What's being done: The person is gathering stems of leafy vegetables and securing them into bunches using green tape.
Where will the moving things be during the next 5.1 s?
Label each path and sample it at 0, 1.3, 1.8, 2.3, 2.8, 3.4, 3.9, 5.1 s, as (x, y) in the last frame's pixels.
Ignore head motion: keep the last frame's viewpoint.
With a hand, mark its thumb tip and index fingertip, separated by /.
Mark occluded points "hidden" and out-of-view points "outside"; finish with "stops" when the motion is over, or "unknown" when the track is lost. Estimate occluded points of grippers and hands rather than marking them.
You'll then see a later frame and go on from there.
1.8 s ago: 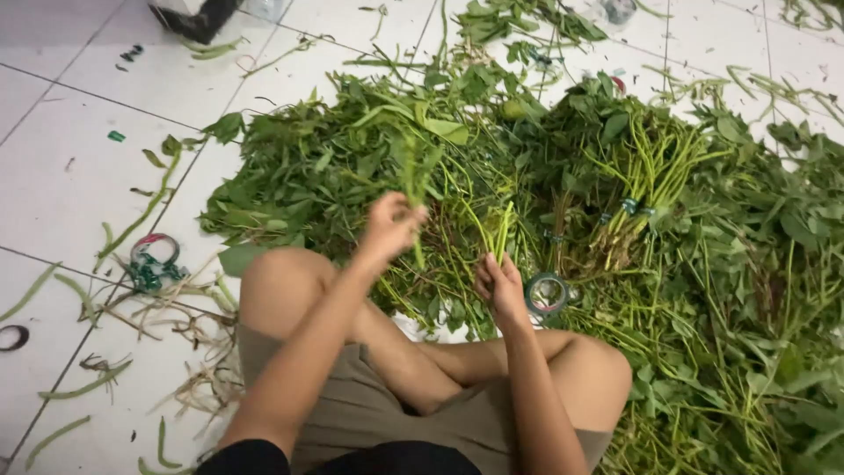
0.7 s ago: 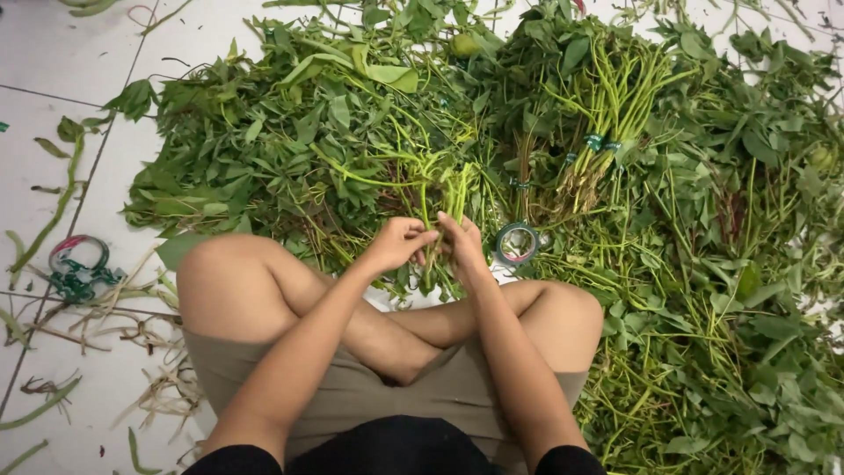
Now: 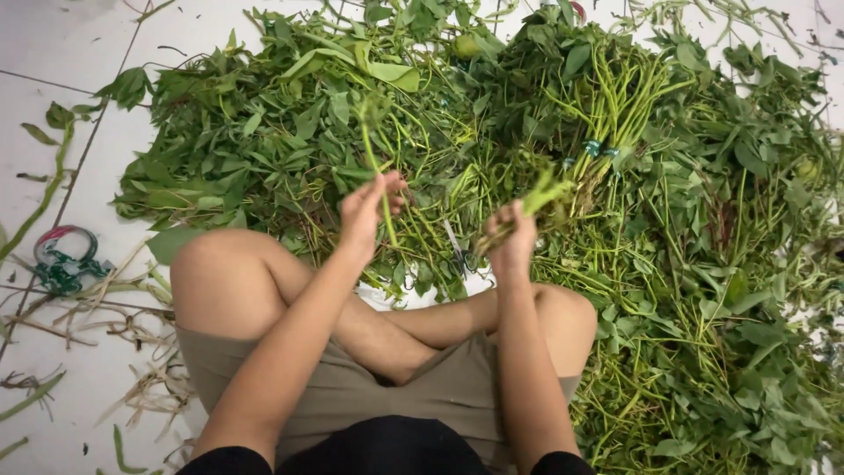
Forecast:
bunch of light green stems: (534, 201) (494, 188) (492, 191) (440, 208) (534, 181) (498, 190) (493, 186) (417, 179)
left hand: (383, 172)/(396, 173) (406, 212)/(399, 200) (401, 206)/(407, 202) (422, 204)/(421, 187) (405, 213)/(392, 198) (429, 181)/(424, 171) (435, 140)/(401, 109) (434, 197)/(419, 203)
right hand: (523, 200)/(520, 208) (501, 202)/(486, 199) (486, 205)/(480, 207) (433, 225)/(435, 227) (528, 197)/(513, 195) (489, 201)/(485, 200) (484, 200)/(480, 199) (406, 228)/(397, 233)

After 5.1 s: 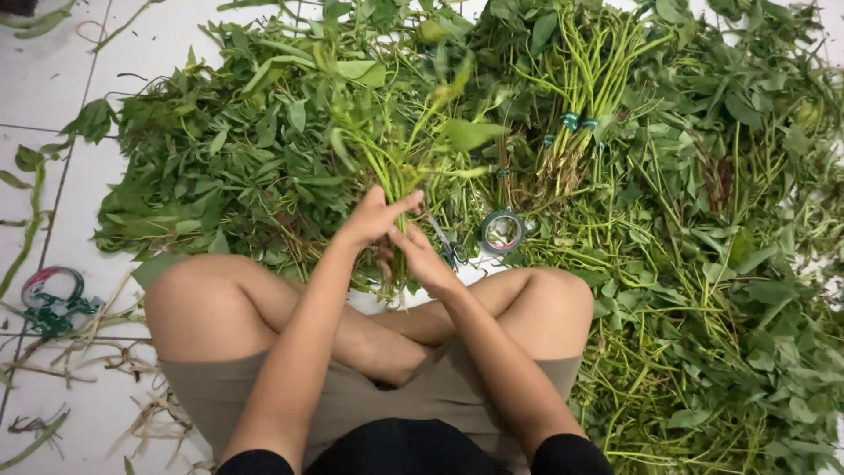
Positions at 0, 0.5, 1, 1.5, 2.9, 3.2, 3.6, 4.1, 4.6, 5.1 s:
bunch of light green stems: (394, 178) (413, 194) (397, 206) (382, 191) (374, 182) (380, 184) (380, 184) (385, 188) stops
roll of green tape: (501, 231) (501, 231) (501, 231) (506, 225) (415, 231) (413, 236) (410, 234) (405, 237) (416, 228) (408, 237)
left hand: (414, 195)/(401, 202) (425, 224)/(409, 221) (408, 227)/(406, 236) (394, 209)/(390, 214) (386, 214)/(400, 211) (408, 219)/(401, 215) (401, 220)/(396, 223) (400, 223)/(398, 226) (377, 211)/(363, 175) (373, 214)/(372, 192)
right hand: (389, 230)/(380, 236) (396, 225)/(393, 218) (384, 246)/(417, 218) (469, 226)/(486, 216) (422, 245)/(429, 213) (418, 248)/(421, 216) (413, 247)/(414, 216) (403, 232)/(402, 227) (421, 226)/(421, 226) (408, 232)/(408, 234)

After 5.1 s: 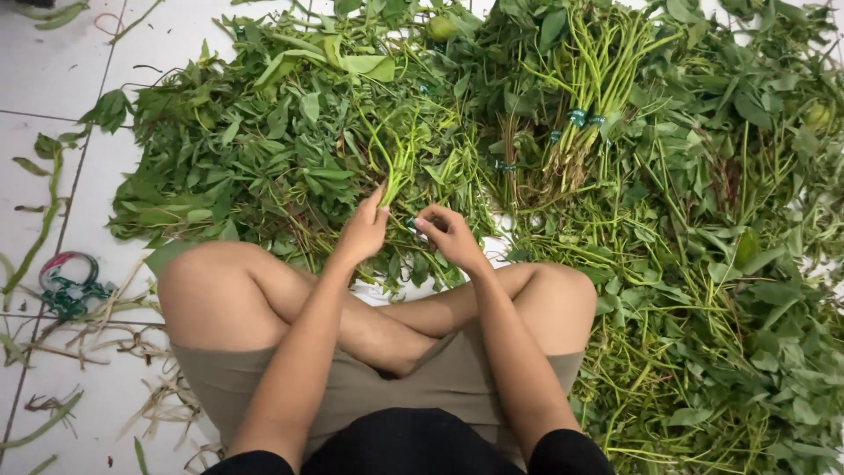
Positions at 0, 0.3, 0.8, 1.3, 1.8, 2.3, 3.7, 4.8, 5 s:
bunch of light green stems: (394, 182) (406, 188) (412, 194) (416, 195) (415, 194) (405, 190) (417, 181) (403, 192) (407, 200)
roll of green tape: (417, 227) (408, 229) (407, 233) (407, 234) (406, 231) (404, 222) (384, 204) (427, 226) (423, 242)
left hand: (383, 205)/(381, 184) (397, 225)/(392, 206) (398, 231)/(395, 202) (403, 224)/(405, 202) (397, 215)/(394, 216) (383, 206)/(375, 205) (406, 219)/(400, 212) (398, 213)/(394, 222) (401, 222)/(389, 222)
right hand: (417, 223)/(417, 226) (407, 223)/(408, 227) (400, 223)/(402, 228) (407, 216)/(408, 225) (411, 208)/(408, 229) (412, 227)/(414, 209) (415, 200)/(420, 189) (434, 248)/(430, 234) (423, 263)/(428, 252)

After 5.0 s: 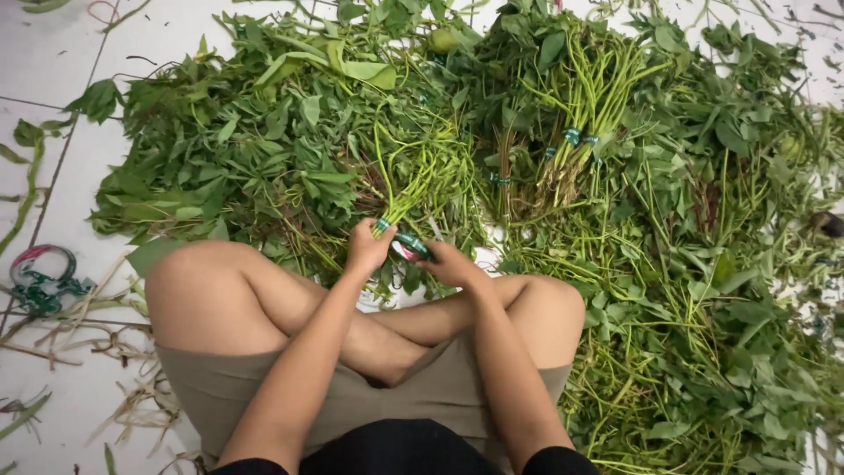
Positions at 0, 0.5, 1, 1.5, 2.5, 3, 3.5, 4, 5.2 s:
bunch of light green stems: (398, 205) (401, 209) (405, 211) (409, 213) (414, 216) (411, 213) (391, 180) (406, 192) (602, 140)
roll of green tape: (411, 247) (411, 258) (407, 265) (406, 267) (407, 264) (401, 264) (390, 291) stops
dark-handled scissors: (437, 232) (437, 232) (457, 247) (477, 258) (436, 238) (446, 241) (444, 237) (451, 232) (451, 232)
left hand: (392, 226)/(380, 225) (409, 243)/(386, 227) (413, 252)/(390, 223) (413, 255)/(394, 222) (413, 261)/(402, 227) (413, 255)/(397, 221) (387, 207)/(387, 209) (403, 221)/(404, 240) (438, 272)/(428, 252)
right hand: (413, 267)/(418, 257) (442, 255)/(449, 252) (463, 261)/(471, 257) (494, 271)/(496, 260) (444, 255)/(448, 237) (459, 252)/(465, 241) (451, 257)/(454, 251) (413, 224)/(408, 233) (566, 166)/(586, 159)

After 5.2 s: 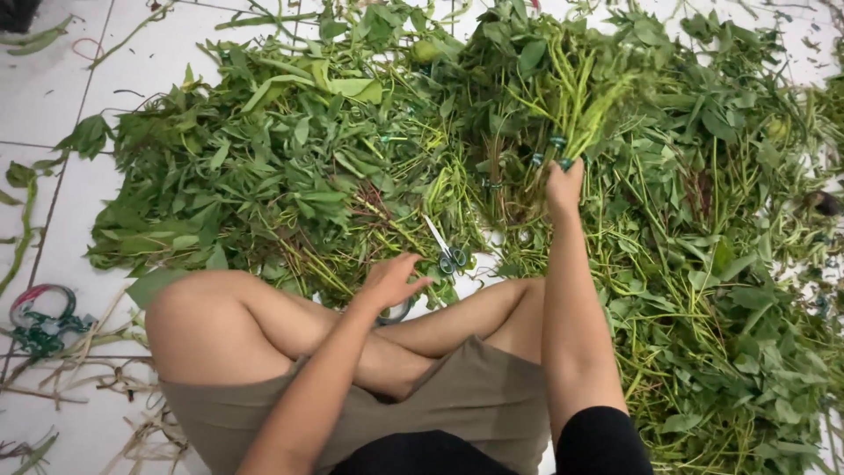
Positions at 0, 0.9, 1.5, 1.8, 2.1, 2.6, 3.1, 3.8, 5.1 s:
bunch of light green stems: (580, 136) (563, 147) stops
dark-handled scissors: (444, 251) (441, 241) (463, 281) stops
bunch of leafy reddish stems: (369, 205) (369, 205) (376, 176) (392, 194) (425, 167) (414, 176) (396, 187) (385, 183) (432, 163)
left hand: (431, 278)/(419, 258) (391, 241)/(397, 233) (413, 236)/(420, 231) (426, 277)/(434, 262) (358, 246)/(350, 239) (309, 235)/(310, 237) (354, 209)/(353, 198) (367, 212)/(369, 194) (352, 215)/(339, 206)
right hand: (549, 162)/(568, 154) (443, 258)/(463, 237) (461, 209)/(435, 222) (427, 236)/(424, 235) (445, 209)/(435, 200) (427, 219)/(425, 211) (389, 214)/(399, 210) (380, 220)/(395, 216) (435, 201)/(427, 210)

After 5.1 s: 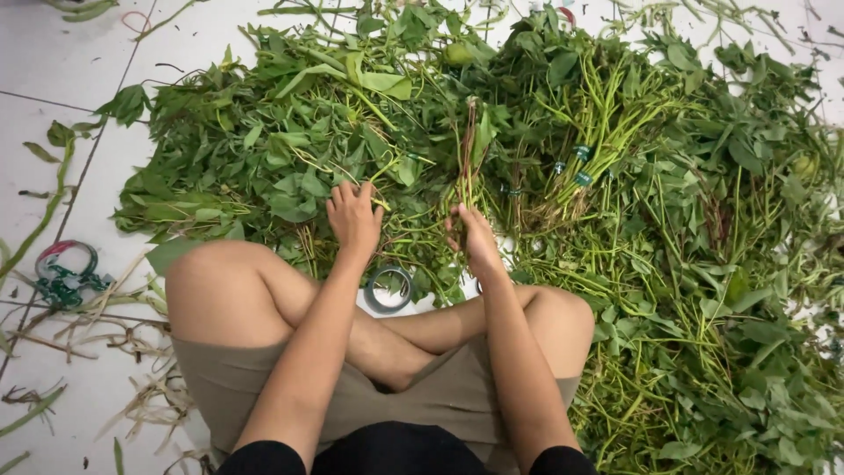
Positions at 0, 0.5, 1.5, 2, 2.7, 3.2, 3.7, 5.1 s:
bunch of leafy reddish stems: (466, 165) (465, 163) (465, 166) (456, 172) (469, 176) (469, 170) (488, 171) (451, 173)
left hand: (381, 209)/(370, 198) (332, 163)/(328, 149) (363, 187)/(379, 183) (435, 235)/(443, 220) (374, 186)/(373, 186) (409, 216)/(416, 215) (355, 171)/(354, 166) (381, 194)/(376, 178)
right hand: (464, 202)/(455, 211) (464, 203)/(455, 210) (462, 204)/(452, 211) (438, 207)/(444, 213) (462, 222)/(462, 216) (452, 214)/(465, 207) (471, 209)/(472, 203) (434, 222)/(435, 202)

